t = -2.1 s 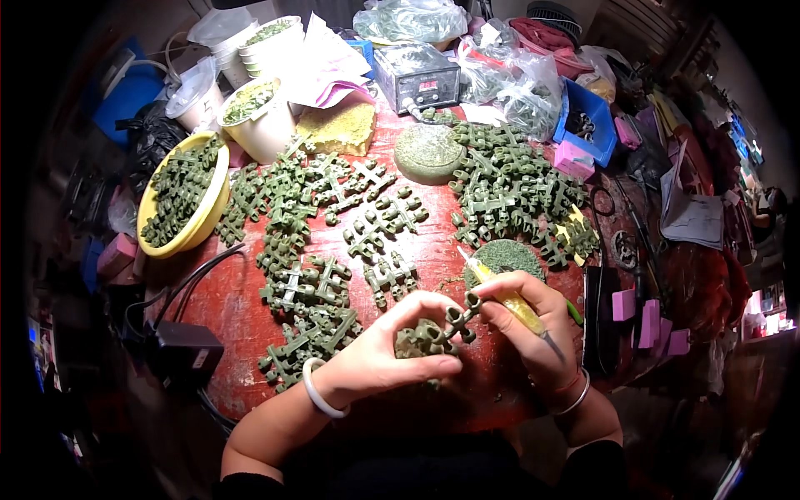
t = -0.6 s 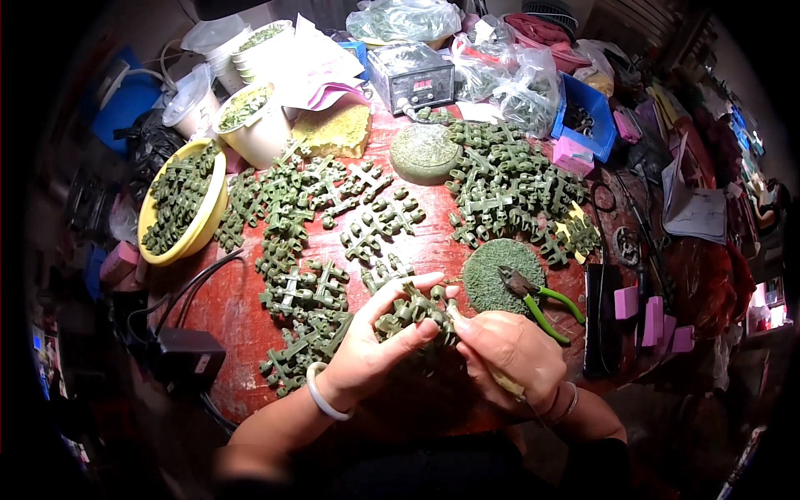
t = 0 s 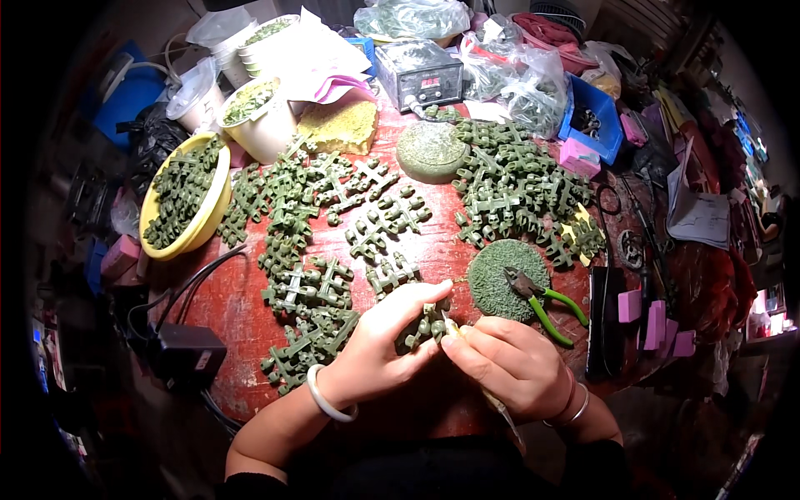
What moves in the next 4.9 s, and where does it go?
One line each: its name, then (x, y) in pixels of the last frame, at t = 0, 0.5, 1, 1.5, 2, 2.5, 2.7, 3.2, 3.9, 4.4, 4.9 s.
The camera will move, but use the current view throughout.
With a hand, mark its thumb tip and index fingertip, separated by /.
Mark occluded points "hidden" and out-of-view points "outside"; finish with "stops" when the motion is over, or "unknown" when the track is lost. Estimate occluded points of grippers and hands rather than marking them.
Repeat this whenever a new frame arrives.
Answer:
bunch of green wax sprues: (422, 327) (422, 320) (413, 315) (414, 317) (413, 319) (424, 331) (421, 332) (416, 332) (415, 324) (416, 325) (442, 359)
yellow-handled craft knife: (484, 385) (520, 366) (492, 372) (490, 371) (490, 368) (522, 381) (537, 363) (532, 346) (522, 362) (529, 356) (517, 319)
left hand: (433, 340)/(450, 285) (437, 329)/(443, 275) (434, 334)/(440, 282) (437, 336)/(443, 281) (438, 340)/(449, 285) (445, 345)/(449, 282) (437, 331)/(450, 284) (414, 318)/(449, 284) (423, 317)/(441, 273) (420, 312)/(441, 273) (440, 355)/(468, 336)
right hand: (471, 363)/(454, 339) (478, 350)/(472, 326) (471, 361)/(457, 338) (459, 370)/(458, 340) (460, 365)/(460, 337) (471, 362)/(478, 339) (486, 352)/(494, 327) (502, 347)/(495, 327) (479, 353)/(485, 330) (494, 352)/(492, 327) (492, 325)/(486, 310)

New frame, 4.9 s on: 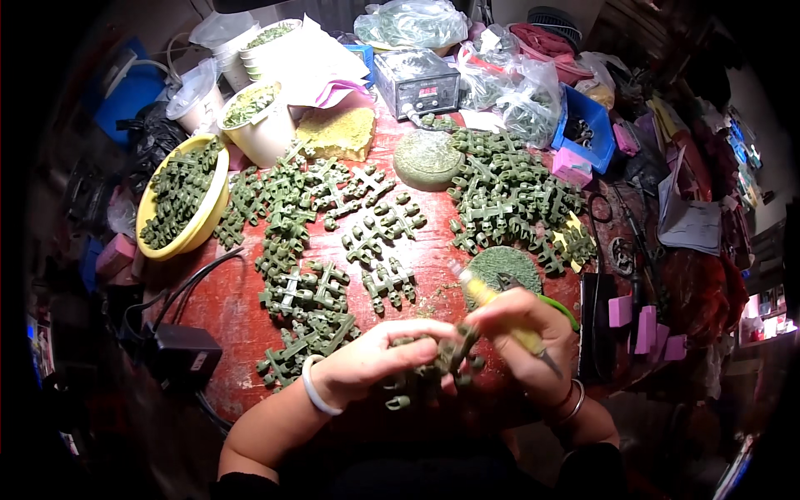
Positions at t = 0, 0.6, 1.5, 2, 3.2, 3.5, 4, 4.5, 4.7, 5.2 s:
bunch of green wax sprues: (438, 361) (408, 308) (412, 305) (409, 307) (416, 327) (416, 331) (416, 335) (416, 316) (418, 314) (259, 214)
yellow-handled craft knife: (510, 322) (555, 297) (525, 318) (539, 304) (517, 349) (521, 336) (528, 315) (523, 325) (516, 336) (519, 305)
green-handled cutting pliers: (548, 302) (529, 305) (503, 326) (512, 314) (498, 292) stops
left hand: (436, 356)/(463, 339) (407, 297)/(409, 289) (423, 313)/(419, 307) (419, 312)/(414, 309) (411, 317)/(432, 296) (413, 325)/(436, 301) (419, 337)/(438, 308) (416, 329)/(422, 304) (418, 328)/(424, 303) (237, 193)/(253, 182)
right hand: (485, 328)/(480, 313) (527, 330)/(544, 314) (490, 356)/(518, 353) (498, 336)/(518, 334) (471, 351)/(471, 316) (482, 340)/(472, 323) (494, 328)/(477, 321) (502, 325)/(483, 317) (490, 340)/(471, 326) (526, 291)/(498, 298)

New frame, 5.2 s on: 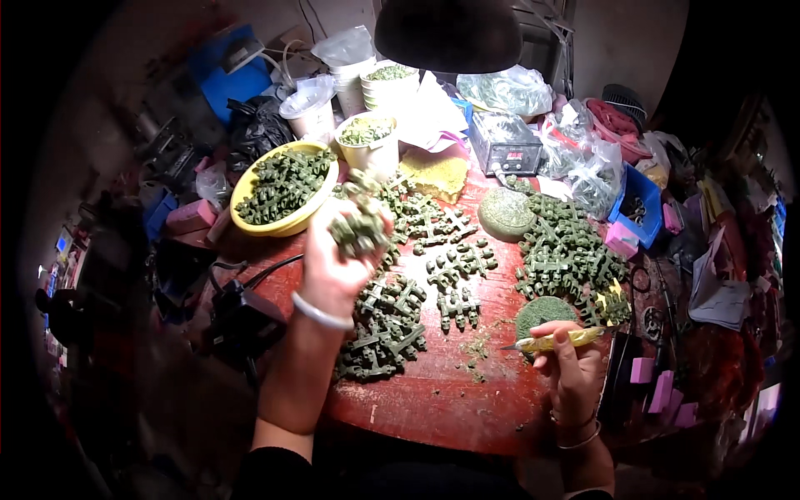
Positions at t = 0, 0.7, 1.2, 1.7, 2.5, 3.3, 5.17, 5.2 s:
yellow-handled craft knife: (559, 340) (538, 349) (548, 341) (548, 372) (538, 365) (547, 363) (541, 367) (541, 367)
green wax sprue: (458, 307) (458, 307) (465, 309) (461, 334) (462, 345) (481, 351) (461, 347) (461, 347)
left hand: (345, 200)/(359, 195) (259, 137)/(224, 143) (455, 325)/(472, 295) (474, 348)/(486, 322) (464, 354)/(485, 331) (478, 354)/(498, 340) (467, 354)/(477, 334) (466, 353)/(477, 332)
right hand: (567, 329)/(543, 333) (532, 339)/(510, 349) (535, 333)/(516, 338) (512, 359)/(515, 335) (507, 359)/(506, 338) (513, 361)/(518, 344) (504, 361)/(510, 347) (504, 360)/(511, 346)

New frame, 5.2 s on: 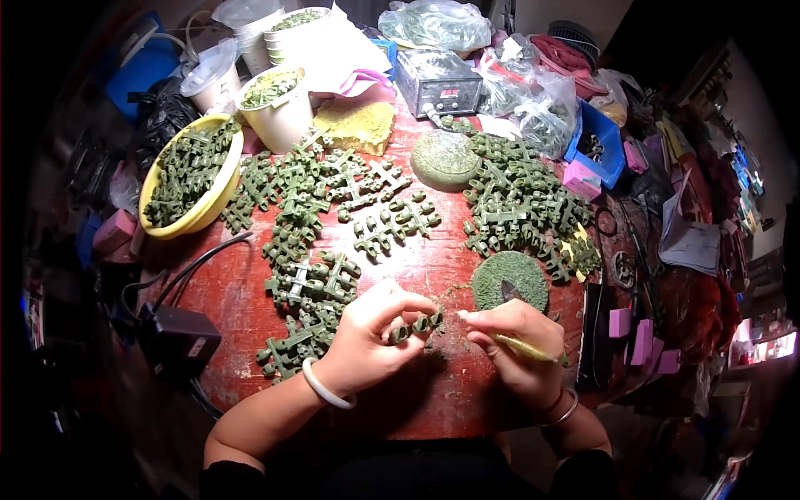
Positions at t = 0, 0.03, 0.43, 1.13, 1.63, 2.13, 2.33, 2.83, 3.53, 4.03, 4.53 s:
yellow-handled craft knife: (514, 344) (514, 344) (514, 352) (511, 353) (510, 358) (510, 355) (511, 351) (511, 360) (515, 335) (515, 339) hidden
green wax sprue: (415, 327) (415, 328) (422, 335) (426, 328) (417, 331) (419, 330) (419, 331) (427, 326) (438, 343) (439, 342) (425, 320)
left hand: (424, 334)/(431, 310) (422, 333)/(431, 308) (412, 335)/(434, 307) (428, 338)/(435, 317) (421, 336)/(428, 314) (424, 339)/(431, 318) (428, 342)/(436, 320) (429, 341)/(438, 318) (425, 336)/(436, 324) (425, 337)/(442, 324) (430, 333)/(437, 313)
right hand: (468, 341)/(473, 324) (469, 339)/(475, 323) (468, 343)/(472, 326) (463, 349)/(465, 324) (461, 351)/(461, 329) (465, 354)/(468, 333) (465, 354)/(466, 329) (465, 356)/(471, 332) (473, 345)/(474, 328) (474, 346)/(472, 326) (453, 360)/(448, 336)

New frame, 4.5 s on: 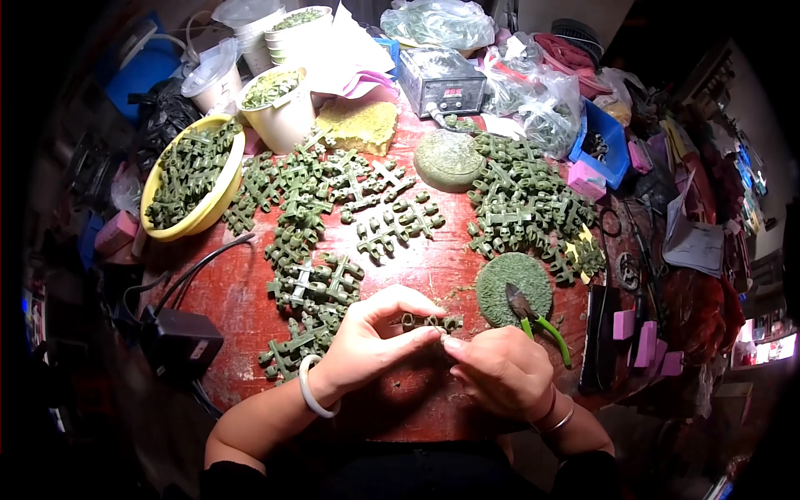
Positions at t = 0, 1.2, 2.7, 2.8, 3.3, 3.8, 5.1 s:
yellow-handled craft knife: hidden hidden (524, 334) (511, 338) (509, 348) (525, 347) (526, 342)
green wax sprue: (428, 322) (422, 319) (439, 321) (440, 319) (443, 359) (434, 324) (426, 321)
left hand: (433, 336)/(439, 316) (425, 328)/(433, 309) (423, 312)/(442, 299) (415, 303)/(441, 292) (439, 351)/(466, 357) (429, 338)/(447, 291) (403, 295)/(449, 298)
right hand: (456, 363)/(451, 340) (455, 358)/(450, 335) (494, 320)/(493, 294) (483, 324)/(482, 307) (470, 344)/(462, 338) (489, 343)/(486, 321) (487, 340)/(484, 319)

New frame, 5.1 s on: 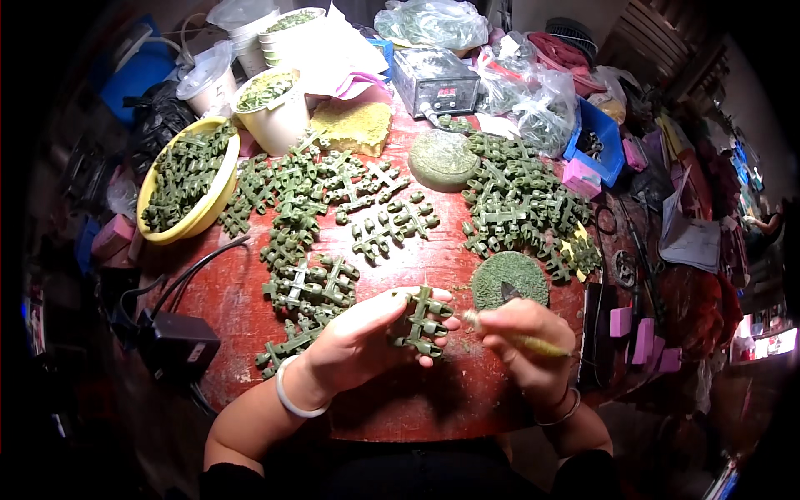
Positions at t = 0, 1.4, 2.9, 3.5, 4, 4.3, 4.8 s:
yellow-handled craft knife: (522, 341) (511, 341) (458, 340) (443, 347) (498, 353) (502, 342) (504, 368)
green wax sprue: (421, 321) (417, 310) (404, 304) (404, 305) (422, 316) (443, 330) (427, 314)
left hand: (398, 296)/(444, 297) (417, 326)/(429, 290) (415, 322)/(400, 288) (414, 321)/(397, 292) (418, 313)/(423, 301) (413, 298)/(459, 306) (398, 287)/(439, 287)
right hand: (483, 340)/(480, 318) (471, 350)/(464, 332) (456, 366)/(449, 344) (453, 365)/(447, 340) (462, 342)/(457, 317) (470, 328)/(466, 309) (468, 352)/(472, 334)

